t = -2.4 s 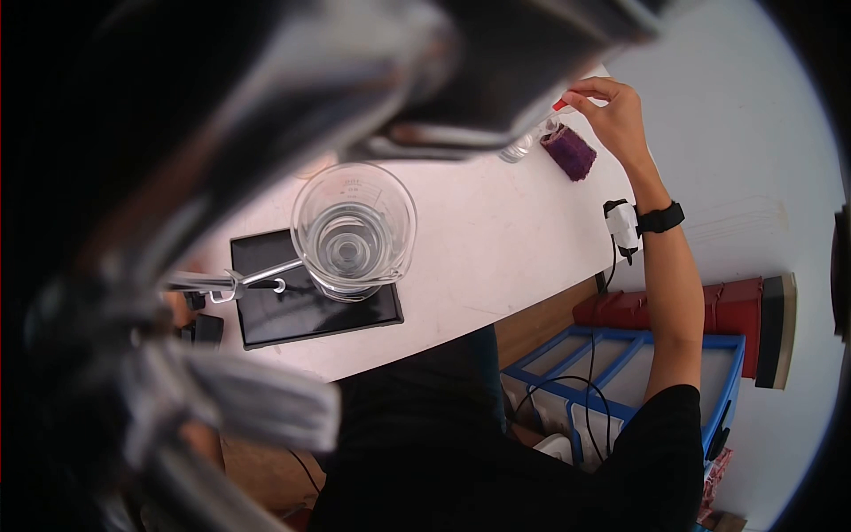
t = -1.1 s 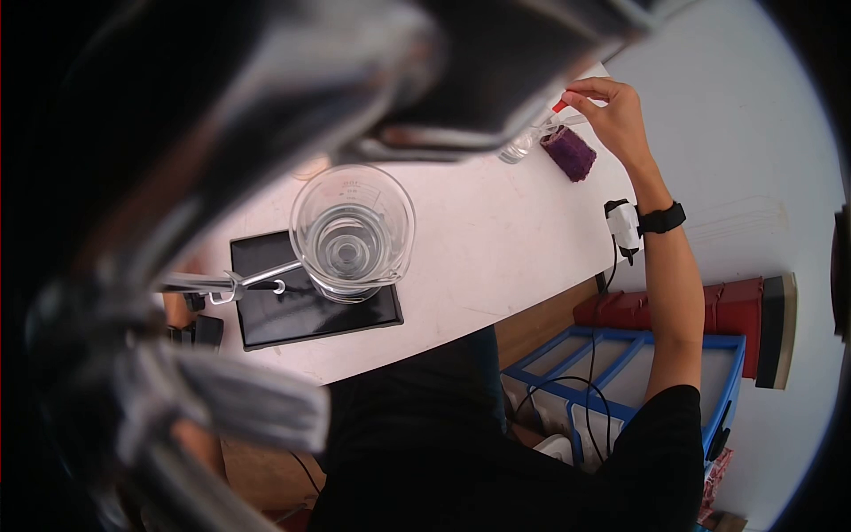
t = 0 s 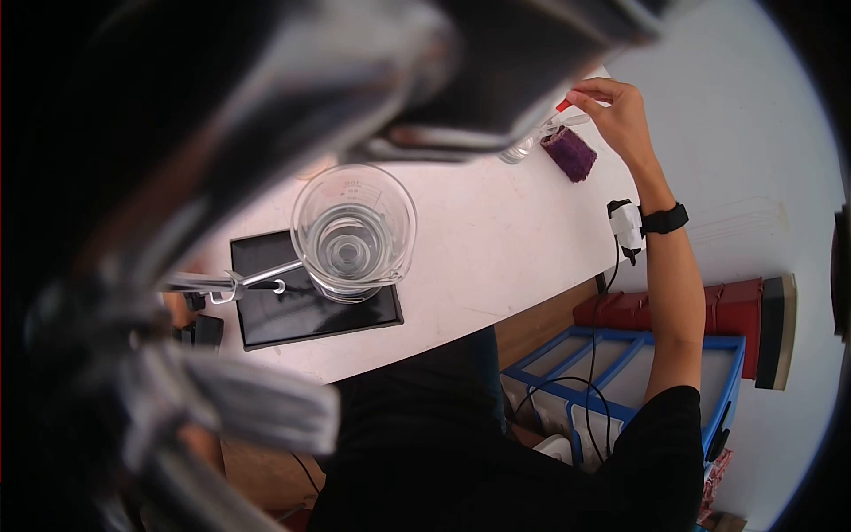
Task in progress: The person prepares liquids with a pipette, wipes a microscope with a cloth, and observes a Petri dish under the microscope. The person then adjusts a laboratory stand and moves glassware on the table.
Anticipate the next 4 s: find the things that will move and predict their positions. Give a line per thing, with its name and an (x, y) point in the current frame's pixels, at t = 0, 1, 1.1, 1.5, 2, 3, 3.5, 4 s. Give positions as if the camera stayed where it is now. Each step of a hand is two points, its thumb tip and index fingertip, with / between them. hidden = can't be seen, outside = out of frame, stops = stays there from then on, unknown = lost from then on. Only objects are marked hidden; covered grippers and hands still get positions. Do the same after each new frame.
glass dropper with red bulb: (549, 117) (552, 117) (553, 117) (552, 117) (555, 116) (564, 111) (572, 108) (601, 119)
right hand: (572, 95)/(573, 90) (573, 94)/(574, 91) (573, 94)/(574, 91) (573, 94)/(573, 91) (576, 92)/(576, 88) (588, 84)/(587, 82) (603, 88)/(602, 85) (638, 112)/(639, 110)

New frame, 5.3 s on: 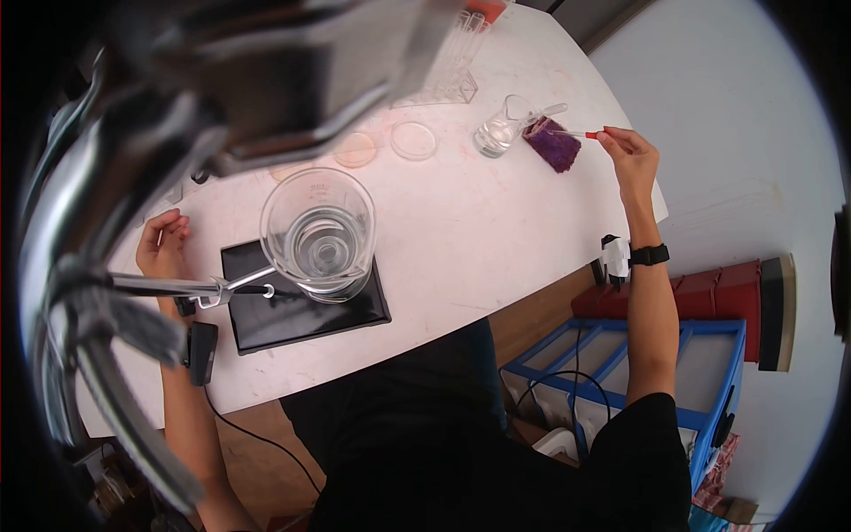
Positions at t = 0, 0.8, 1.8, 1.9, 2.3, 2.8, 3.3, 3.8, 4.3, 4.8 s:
glass dropper with red bulb: (576, 134) (604, 134) (566, 96) (562, 97) (552, 94) (549, 93) (541, 95) (532, 104) (506, 118) (505, 110)
left hand: (175, 230)/(172, 216) (181, 222)/(179, 208) (164, 229)/(164, 215) (159, 229)/(157, 217) (156, 242)/(152, 226) (156, 236)/(154, 221) (159, 230)/(156, 215) (159, 231)/(160, 216) (151, 250)/(148, 235) (152, 251)/(149, 235)
right hand: (603, 135)/(605, 131) (642, 134)/(642, 128) (616, 91)/(615, 85) (610, 90)/(610, 84) (597, 85)/(598, 75) (593, 82)/(594, 73) (580, 81)/(583, 73) (567, 82)/(570, 73) (532, 88)/(533, 80) (533, 85)/(536, 79)

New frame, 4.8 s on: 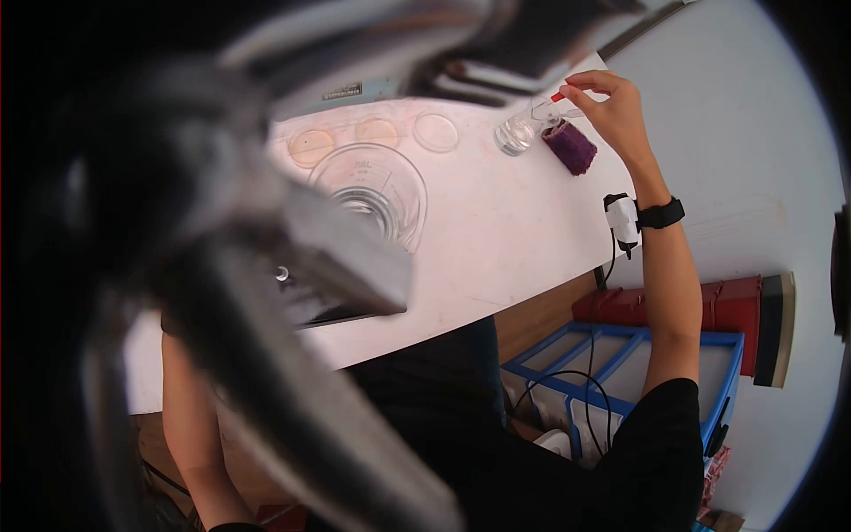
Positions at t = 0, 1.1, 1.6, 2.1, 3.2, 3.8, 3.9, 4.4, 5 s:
left hand: (186, 206)/(185, 190) (198, 197)/(199, 181) (203, 190)/(204, 182) (191, 189)/(195, 178) (197, 196)/(200, 180) (198, 192)/(201, 185) (200, 191)/(204, 183) (156, 165)/(152, 147) unknown
right hand: (568, 89)/(570, 84) (580, 78)/(583, 75) (579, 81)/(581, 76) (565, 96)/(566, 91) (370, 281)/(361, 109) (486, 19)/(496, 10) (479, 24)/(490, 14) stops

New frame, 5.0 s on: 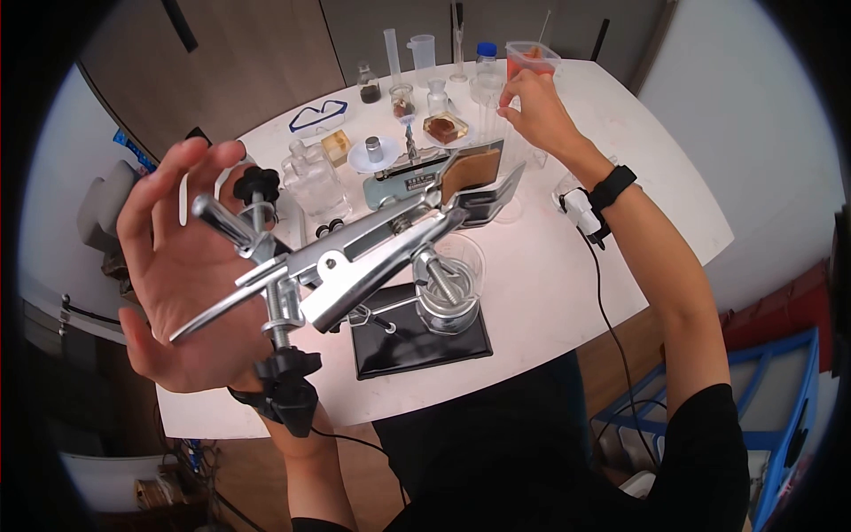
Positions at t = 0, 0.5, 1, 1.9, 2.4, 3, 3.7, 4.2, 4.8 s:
clear glass test tube: (513, 128) (551, 71) (639, 24) (533, 103) (507, 169) (503, 189) (476, 223) stops
metal stand clamp with wing nut: (359, 255) (359, 255) (359, 255) (359, 255) (359, 255) (359, 255) (359, 255) (377, 216) (389, 192)
left hand: (122, 318)/(153, 156) (169, 380)/(202, 140) (154, 299)/(270, 178) (188, 350)/(238, 128) (350, 355)/(406, 263) (354, 367)/(413, 297) (355, 364)/(416, 311) (357, 367)/(419, 308) (357, 365)/(412, 299)
right hand: (507, 112)/(508, 103) (571, 24)/(572, 22) unknown

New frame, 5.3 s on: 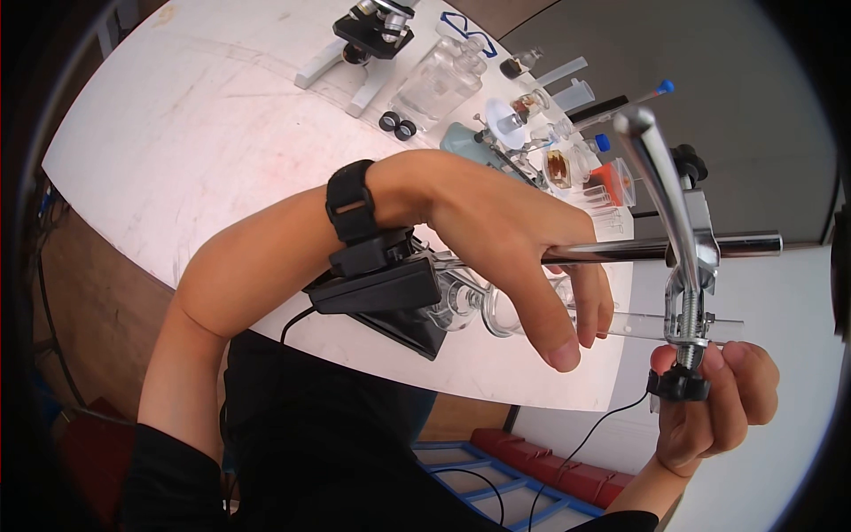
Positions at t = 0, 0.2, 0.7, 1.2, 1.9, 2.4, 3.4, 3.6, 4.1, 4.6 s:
left hand: (560, 381)/(570, 340) (553, 378)/(568, 338) (551, 368)/(569, 331) (531, 316)/(632, 283) (498, 365)/(592, 343) (511, 370)/(597, 339) (557, 376)/(589, 338) stops
right hand: (668, 349)/(694, 382) (667, 351)/(698, 376) (702, 429)/(779, 378) (752, 377)/(769, 314) (745, 383)/(754, 297) (741, 375)/(755, 306) (660, 353)/(691, 365) (660, 349)/(690, 365) (650, 342)/(690, 366) (674, 354)/(695, 369)

